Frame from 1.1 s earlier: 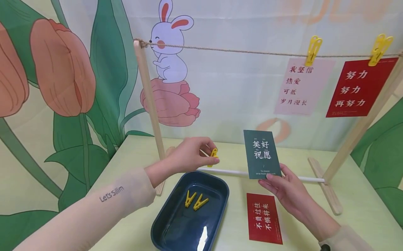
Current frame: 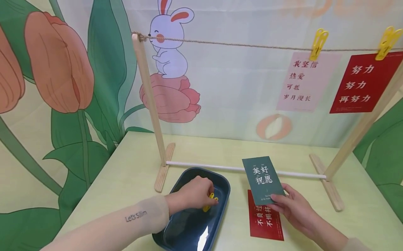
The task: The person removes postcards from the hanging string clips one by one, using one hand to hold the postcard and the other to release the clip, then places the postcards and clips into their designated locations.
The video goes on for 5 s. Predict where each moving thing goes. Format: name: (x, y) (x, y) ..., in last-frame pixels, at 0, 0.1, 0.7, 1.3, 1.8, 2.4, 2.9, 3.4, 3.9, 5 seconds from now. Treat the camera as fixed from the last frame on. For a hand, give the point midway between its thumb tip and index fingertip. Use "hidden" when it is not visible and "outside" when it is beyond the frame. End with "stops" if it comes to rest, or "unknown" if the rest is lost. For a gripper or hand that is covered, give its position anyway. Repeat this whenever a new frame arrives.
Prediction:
dark green postcard: (264, 181) (265, 185) (272, 204) (273, 207) (271, 213) stops
left hand: (209, 193) (208, 195) (208, 196) (208, 198) (210, 196) (209, 191) (207, 185) (222, 156) (247, 119) (309, 57)
right hand: (259, 182) (260, 185) (267, 203) (271, 204) (273, 214) (272, 215) (273, 215) (265, 186) (263, 158) (280, 113)

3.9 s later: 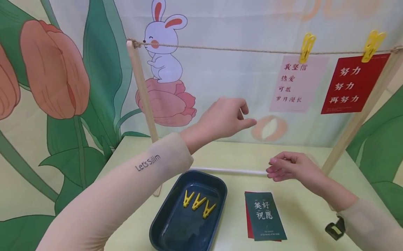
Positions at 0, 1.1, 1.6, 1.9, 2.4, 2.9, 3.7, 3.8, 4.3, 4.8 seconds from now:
pale pink postcard: (298, 84) (298, 84) (298, 84) (298, 84) (299, 89) (299, 89) (299, 90) (299, 91) (294, 94) (287, 104)
yellow clothespin: (307, 48) (307, 48) (307, 48) (306, 47) (307, 50) (306, 51) (307, 35) (307, 35) (295, 40) (273, 60)
left hand: (241, 121) (298, 60) (294, 47) (294, 53) (296, 55) (294, 55) (295, 40) (295, 40) (286, 47) (264, 66)
right hand: (258, 159) (273, 115) (280, 107) (282, 108) (285, 108) (285, 109) (286, 109) (286, 109) (282, 114) (277, 123)

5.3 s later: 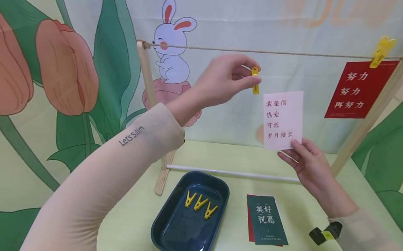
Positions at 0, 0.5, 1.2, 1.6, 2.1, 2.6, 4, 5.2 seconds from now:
pale pink postcard: (283, 121) (272, 136) (266, 160) (267, 173) (267, 192) (269, 206) (268, 218) (264, 222)
yellow clothespin: (256, 80) (236, 105) (214, 147) (204, 169) (195, 188) (187, 202) hidden (179, 218)
left hand: (249, 83) (231, 106) (212, 143) (203, 163) (196, 181) (190, 193) (184, 204) (188, 196)
right hand: (276, 137) (269, 148) (266, 166) (265, 177) (264, 195) (266, 207) (270, 220) (270, 206)

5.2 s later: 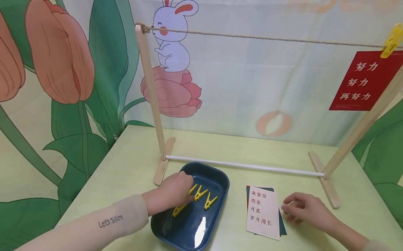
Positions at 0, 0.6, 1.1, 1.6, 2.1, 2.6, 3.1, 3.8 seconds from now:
left hand: (188, 188) (204, 162) (222, 140) (250, 113) (273, 97) (293, 87) (309, 78) (336, 53)
right hand: (269, 198) (263, 184) (259, 173) (261, 154) (269, 138) (289, 117) (301, 108) (314, 107)

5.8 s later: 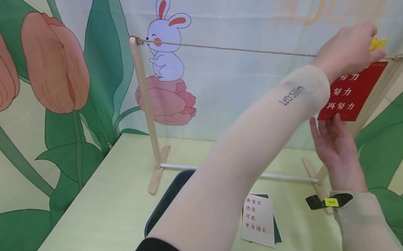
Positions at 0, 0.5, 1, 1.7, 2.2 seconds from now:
red postcard with three lines of white text: (349, 93) (348, 94) (351, 92) (338, 97) hidden
yellow clothespin: (377, 45) (378, 46) (377, 44) (374, 33) (329, 55)
left hand: (355, 56) (357, 58) (357, 55) (352, 50) (315, 68)
right hand: (319, 112) (315, 113) (321, 114) (313, 119) unknown

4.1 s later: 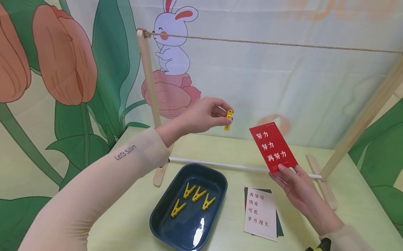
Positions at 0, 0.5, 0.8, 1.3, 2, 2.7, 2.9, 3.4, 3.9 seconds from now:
red postcard with three lines of white text: (273, 148) (265, 167) (264, 175) (264, 190) (267, 207) (266, 211) (266, 213) (264, 215) (264, 216)
yellow clothespin: (229, 119) (215, 147) (211, 159) (206, 179) (201, 194) (197, 205) (195, 206) (192, 213) (190, 215)
left hand: (224, 120) (213, 143) (209, 155) (205, 174) (201, 187) (198, 196) (196, 197) (193, 202) (192, 200)
right hand: (268, 154) (261, 170) (260, 178) (262, 190) (266, 203) (272, 211) (272, 214) (271, 221) (272, 223)

